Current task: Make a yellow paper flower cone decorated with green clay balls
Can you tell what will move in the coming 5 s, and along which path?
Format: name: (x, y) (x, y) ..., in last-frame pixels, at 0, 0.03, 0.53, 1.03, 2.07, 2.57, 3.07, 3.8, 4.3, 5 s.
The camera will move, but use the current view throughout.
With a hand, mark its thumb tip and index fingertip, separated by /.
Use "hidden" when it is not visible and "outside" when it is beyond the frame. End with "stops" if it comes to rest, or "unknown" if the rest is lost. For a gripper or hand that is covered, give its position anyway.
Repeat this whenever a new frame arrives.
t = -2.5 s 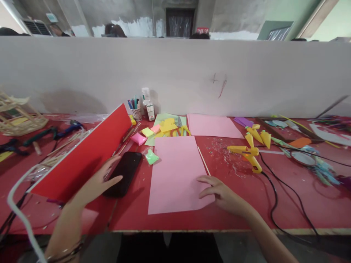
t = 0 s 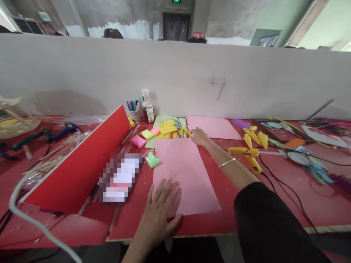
pink paper sheet: (183, 174) (182, 174) (182, 172) (217, 121) (201, 181) (201, 182) stops
white marker pen: hidden hidden hidden hidden hidden (109, 174) (115, 161) (228, 245) (310, 208) (271, 177)
right hand: (189, 136)/(190, 134) (189, 138)/(190, 135) (193, 148)/(192, 148) (238, 137)/(231, 138) (200, 211)/(190, 206) (200, 210)/(189, 205) (197, 214)/(189, 207) (208, 236)/(204, 255) (282, 185)/(271, 185) (255, 174)/(264, 173)

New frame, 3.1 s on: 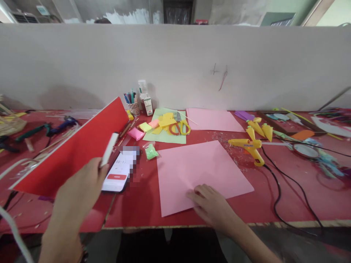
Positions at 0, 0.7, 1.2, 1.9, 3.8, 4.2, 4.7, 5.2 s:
bag of green clay: (151, 152) (151, 152) (151, 152) (151, 148) (147, 139) stops
white marker pen: (108, 152) (221, 236) (316, 200) (273, 168) (307, 189) (200, 154) (190, 161) (195, 171)
yellow hot glue gun: (250, 148) (250, 148) (250, 148) (251, 148) (257, 148) stops
left hand: (104, 166)/(103, 170) (199, 257)/(187, 238) (142, 217)/(146, 216) (159, 149)/(147, 151) (160, 175)/(160, 165) (165, 180)/(160, 169) (163, 179)/(160, 169) (161, 178)/(160, 170)
right hand: (194, 205)/(186, 198) (200, 227)/(195, 246) (285, 175)/(273, 176) (256, 166)/(266, 164) (285, 168)/(275, 164) (191, 151)/(183, 152) (184, 158)/(189, 164) (187, 172)/(194, 175)

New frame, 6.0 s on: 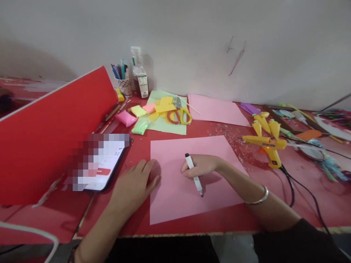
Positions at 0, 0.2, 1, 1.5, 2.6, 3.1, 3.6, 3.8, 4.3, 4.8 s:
white marker pen: (194, 175) (193, 175) (191, 176) (190, 169) (184, 169) (194, 175) (189, 176) stops
right hand: (187, 176)/(196, 179) (187, 177)/(196, 179) (183, 181)/(184, 189) (182, 157)/(185, 175) (179, 166)/(179, 177) (181, 171)/(191, 185) (181, 175)/(186, 187) stops

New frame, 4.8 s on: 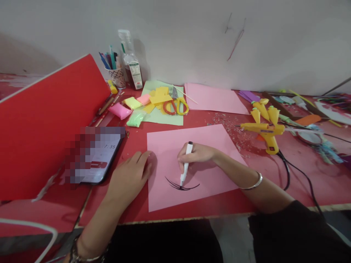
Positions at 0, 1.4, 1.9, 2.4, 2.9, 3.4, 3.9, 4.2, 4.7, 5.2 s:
white marker pen: (186, 164) (178, 157) (182, 141) (179, 142) (195, 128) (221, 142) (238, 147) (238, 147) (245, 147) (240, 150)
left hand: (148, 163)/(148, 156) (145, 162)/(145, 154) (144, 162)/(146, 153) (145, 162)/(146, 154) (145, 163)/(148, 152) (134, 173)/(147, 159) (135, 177)/(146, 163) (135, 177)/(146, 162) (134, 178)/(145, 163) (156, 136)/(148, 133)
right hand: (177, 162)/(182, 175) (172, 154)/(171, 164) (176, 139)/(170, 143) (175, 142)/(169, 144) (189, 126)/(186, 126) (215, 143)/(209, 142) (224, 153)/(231, 148) (226, 156)/(231, 150) (226, 156)/(236, 152) (229, 158)/(231, 153)

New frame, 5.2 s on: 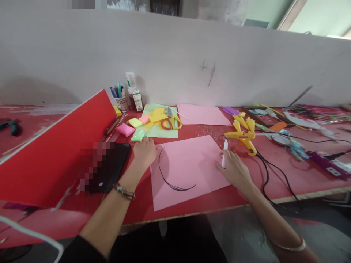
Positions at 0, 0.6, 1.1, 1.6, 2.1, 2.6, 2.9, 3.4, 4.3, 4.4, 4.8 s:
pink paper sheet: (189, 169) (190, 172) (178, 165) (185, 173) (186, 172) (186, 172) (186, 172) (186, 172) (186, 172) (186, 172) (178, 169)
white marker pen: (225, 153) (223, 152) (213, 147) (174, 162) (171, 162) (170, 162) (171, 160) (176, 155) (187, 147) (188, 146) (195, 134)
left hand: (156, 148)/(150, 146) (157, 148)/(154, 154) (137, 159)/(136, 164) (145, 172)/(142, 172) (144, 173)/(142, 173) (144, 174)/(142, 174) (145, 173)/(142, 173) (144, 173)/(142, 173) (144, 173)/(142, 172) (144, 173)/(142, 172) (135, 175)/(135, 176)
right hand: (217, 161)/(219, 157) (225, 160)/(219, 158) (214, 153)/(210, 149) (176, 164)/(170, 163) (172, 164)/(167, 164) (172, 163)/(166, 162) (173, 161)/(168, 160) (179, 158)/(173, 155) (189, 149)/(186, 148) (190, 147)/(187, 145) (197, 138)/(196, 136)

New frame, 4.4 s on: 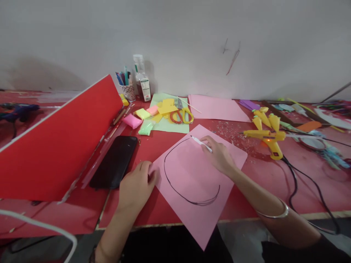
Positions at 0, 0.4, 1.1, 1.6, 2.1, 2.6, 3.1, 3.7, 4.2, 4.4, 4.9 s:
pink paper sheet: (199, 173) (190, 170) (177, 140) (203, 180) (206, 179) (198, 176) (197, 174) (201, 172) stops
white marker pen: (202, 144) (212, 131) (212, 132) (211, 146) (197, 144) (198, 121) (218, 130) (213, 145) (213, 145) (211, 146) (206, 151)
left hand: (152, 171)/(150, 169) (143, 174)/(143, 175) (141, 175)/(135, 184) (155, 174)/(155, 177) (150, 175)/(157, 171) (162, 183)/(165, 169) (171, 178)/(169, 166) (176, 177)/(173, 164) stops
right hand: (204, 146)/(200, 143) (215, 136)/(212, 134) (208, 138)/(214, 146) (214, 154)/(210, 156) (202, 144)/(207, 146) (202, 126)/(197, 115) (220, 133)/(216, 129) (216, 148)/(209, 143) (217, 148)/(210, 142) (215, 149)/(207, 144) (211, 154)/(202, 149)

